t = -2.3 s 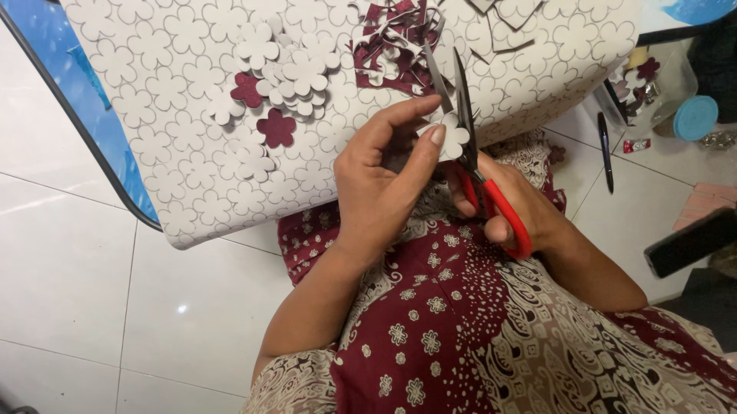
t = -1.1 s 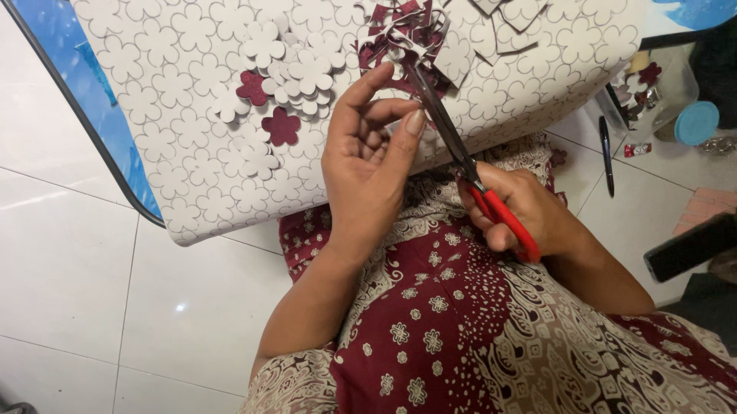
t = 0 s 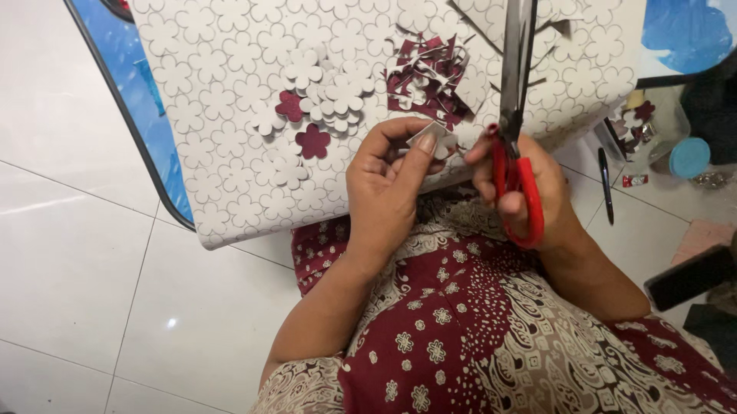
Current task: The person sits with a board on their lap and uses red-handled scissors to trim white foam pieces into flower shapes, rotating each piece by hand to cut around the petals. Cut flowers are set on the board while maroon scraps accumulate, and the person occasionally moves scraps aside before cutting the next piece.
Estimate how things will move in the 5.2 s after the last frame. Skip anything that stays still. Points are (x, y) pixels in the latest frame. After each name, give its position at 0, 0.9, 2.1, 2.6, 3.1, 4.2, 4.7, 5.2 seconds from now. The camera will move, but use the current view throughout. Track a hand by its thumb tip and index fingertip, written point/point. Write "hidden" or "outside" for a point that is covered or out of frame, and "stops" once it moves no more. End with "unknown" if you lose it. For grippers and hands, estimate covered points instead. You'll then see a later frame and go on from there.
red-handled scissors: (510, 136) (470, 179) (471, 192) (468, 191) (470, 192) (470, 186) stops
white foam flower piece: (433, 141) (438, 138) (430, 141) (436, 140) (434, 143) (446, 147) (459, 147) (451, 146)
left hand: (428, 144)/(430, 128) (438, 154)/(425, 117) (431, 152)/(413, 112) (436, 153)/(411, 104) (438, 156)/(417, 106) (448, 162)/(434, 121) (461, 164)/(451, 142) (450, 153)/(438, 126)
right hand: (510, 203)/(475, 157) (485, 247)/(446, 179) (491, 258)/(458, 206) (485, 255)/(447, 195) (486, 252)/(453, 202) (498, 250)/(445, 191) (494, 243)/(444, 181) (488, 242)/(451, 198)

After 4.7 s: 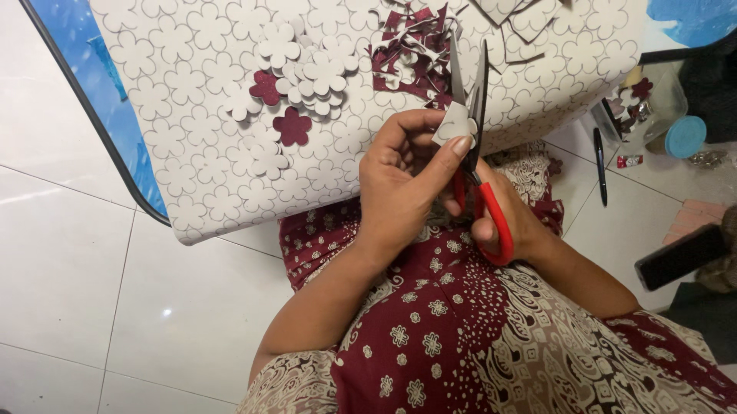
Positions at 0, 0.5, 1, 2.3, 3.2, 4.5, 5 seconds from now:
red-handled scissors: (471, 163) (466, 164) (471, 167) (474, 185) (471, 176) (466, 183) (468, 187)
white foam flower piece: (455, 127) (446, 125) (450, 137) (422, 138) (435, 130) (420, 130) (418, 131)
left hand: (457, 145)/(447, 121) (445, 133)/(432, 104) (453, 143)/(439, 104) (418, 136)/(398, 92) (442, 145)/(419, 96) (425, 139)/(394, 85) (418, 133)/(387, 84)
right hand: (494, 228)/(439, 164) (487, 227)/(446, 181) (504, 233)/(440, 155) (506, 248)/(483, 217) (495, 243)/(442, 168) (489, 255)/(472, 208) (493, 255)/(478, 213)

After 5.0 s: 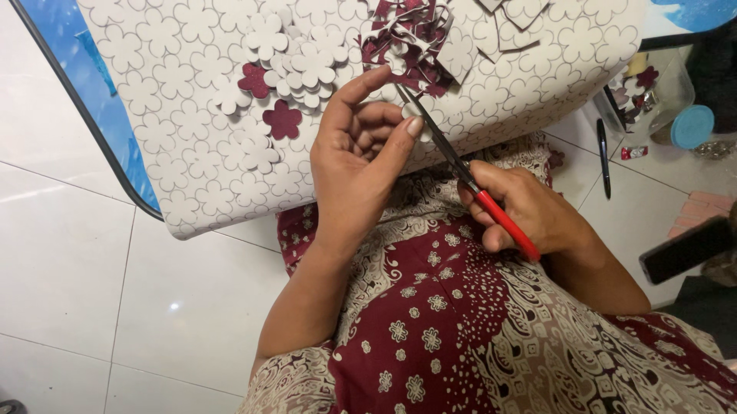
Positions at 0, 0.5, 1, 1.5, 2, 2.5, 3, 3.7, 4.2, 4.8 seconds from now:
red-handled scissors: (468, 179) (468, 162) (466, 158) (469, 164) (468, 168) (472, 176) (472, 175) (465, 167) (467, 169) (467, 176)
white foam flower piece: (416, 122) (443, 121) (440, 116) (446, 132) (432, 132) (422, 131) (416, 119) (430, 124) (427, 124) (416, 122)
left hand: (415, 124)/(383, 73) (448, 139)/(428, 95) (445, 130)/(427, 99) (443, 135)/(433, 98) (426, 134)/(409, 87) (414, 129)/(392, 79) (413, 121)/(373, 69) (436, 134)/(415, 83) (435, 135)/(411, 80) (423, 130)/(391, 75)
right hand: (493, 248)/(479, 206) (500, 228)/(439, 176) (489, 223)/(448, 177) (501, 229)/(437, 153) (504, 234)/(454, 189) (507, 240)/(481, 209) (493, 241)/(478, 207) (486, 233)/(437, 151) (489, 234)/(440, 165) (487, 242)/(475, 201)

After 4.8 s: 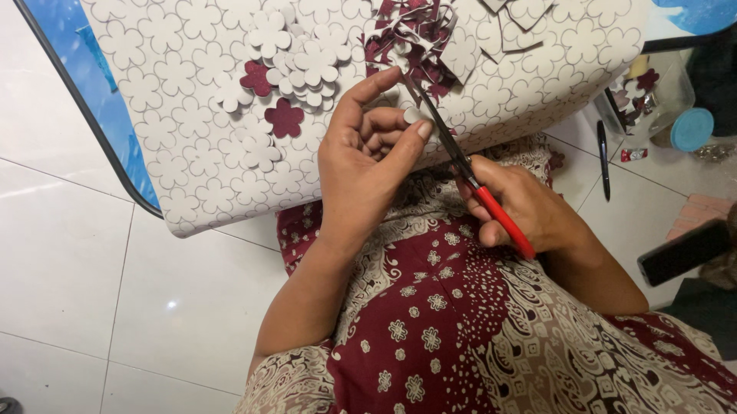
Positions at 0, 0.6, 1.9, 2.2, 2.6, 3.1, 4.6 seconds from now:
red-handled scissors: (469, 176) (471, 166) (469, 162) (471, 160) (468, 165) (472, 164) (490, 149)
white foam flower piece: (418, 121) (447, 124) (457, 123) (455, 118) (451, 130) (452, 131) (419, 112)
left hand: (425, 129)/(393, 74) (444, 138)/(425, 92) (456, 134)/(445, 138) (451, 133)/(443, 116) (450, 136)/(444, 108) (452, 136)/(445, 108) (408, 122)/(392, 88)
right hand: (488, 241)/(476, 201) (501, 227)/(446, 179) (490, 231)/(445, 152) (493, 231)/(443, 161) (497, 234)/(439, 149) (506, 228)/(440, 155) (518, 212)/(476, 182)

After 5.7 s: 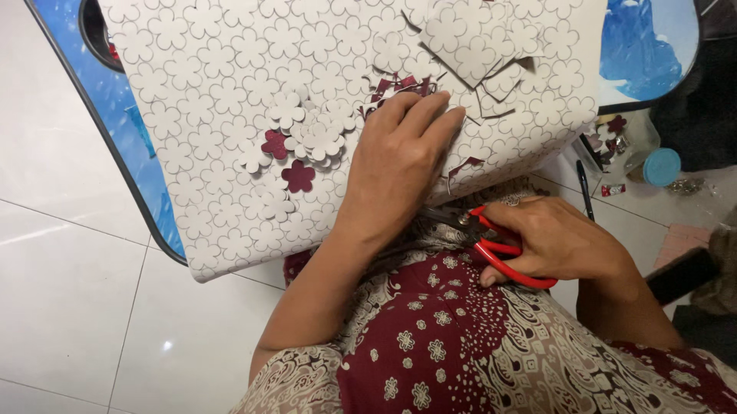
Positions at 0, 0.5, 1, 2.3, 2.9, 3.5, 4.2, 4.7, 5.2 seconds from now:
red-handled scissors: (472, 224) (490, 203) (502, 155) (484, 123) (490, 122) (486, 141) (483, 165) (477, 162) (486, 149)
white foam square with flower outline: hidden (329, 123) (354, 168) (450, 59) (458, 62) (440, 81) (419, 96) (420, 104) (463, 109)
pile of maroon and white scraps: (403, 101) (406, 109) (405, 93) (407, 68) stops
left hand: (451, 133)/(461, 104) (308, 131)/(315, 110) (345, 176)/(346, 157) (444, 85)/(398, 47) (454, 87)/(416, 48) (441, 97)/(407, 41) (423, 102)/(393, 46) (424, 107)/(395, 51) (460, 132)/(440, 94)
right hand: (477, 283)/(498, 228) (503, 264)/(521, 207) (507, 214)/(541, 178) (512, 202)/(448, 120) (522, 204)/(451, 119) (524, 217)/(473, 182) (521, 232)/(496, 201) (521, 223)/(474, 199) (545, 210)/(446, 178)

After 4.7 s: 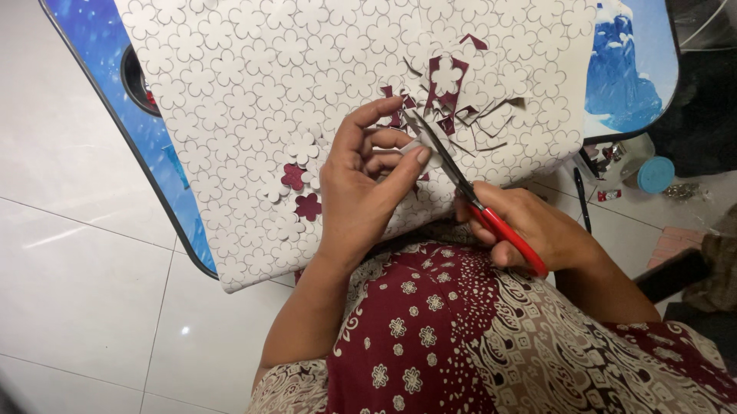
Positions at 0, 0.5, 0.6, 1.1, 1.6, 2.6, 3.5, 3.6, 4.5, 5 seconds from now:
white foam square with flower outline: (418, 149) (455, 154) (457, 153) (436, 145) (427, 147) (423, 161) (448, 161) (447, 160) (448, 166) (441, 165)
left hand: (421, 153)/(395, 103) (452, 175)/(436, 139) (460, 167)/(441, 138) (430, 156)/(433, 137) (423, 157)/(379, 92) (426, 165)/(375, 90) (445, 169)/(431, 174) (445, 169)/(432, 175) (445, 173)/(435, 141) (436, 169)/(422, 133)
right hand: (502, 257)/(468, 221) (520, 250)/(443, 203) (515, 253)/(447, 206) (509, 257)/(444, 204) (516, 262)/(437, 203) (501, 266)/(456, 220) (490, 262)/(444, 196) (484, 261)/(445, 195) (506, 267)/(445, 196) (507, 258)/(450, 213)

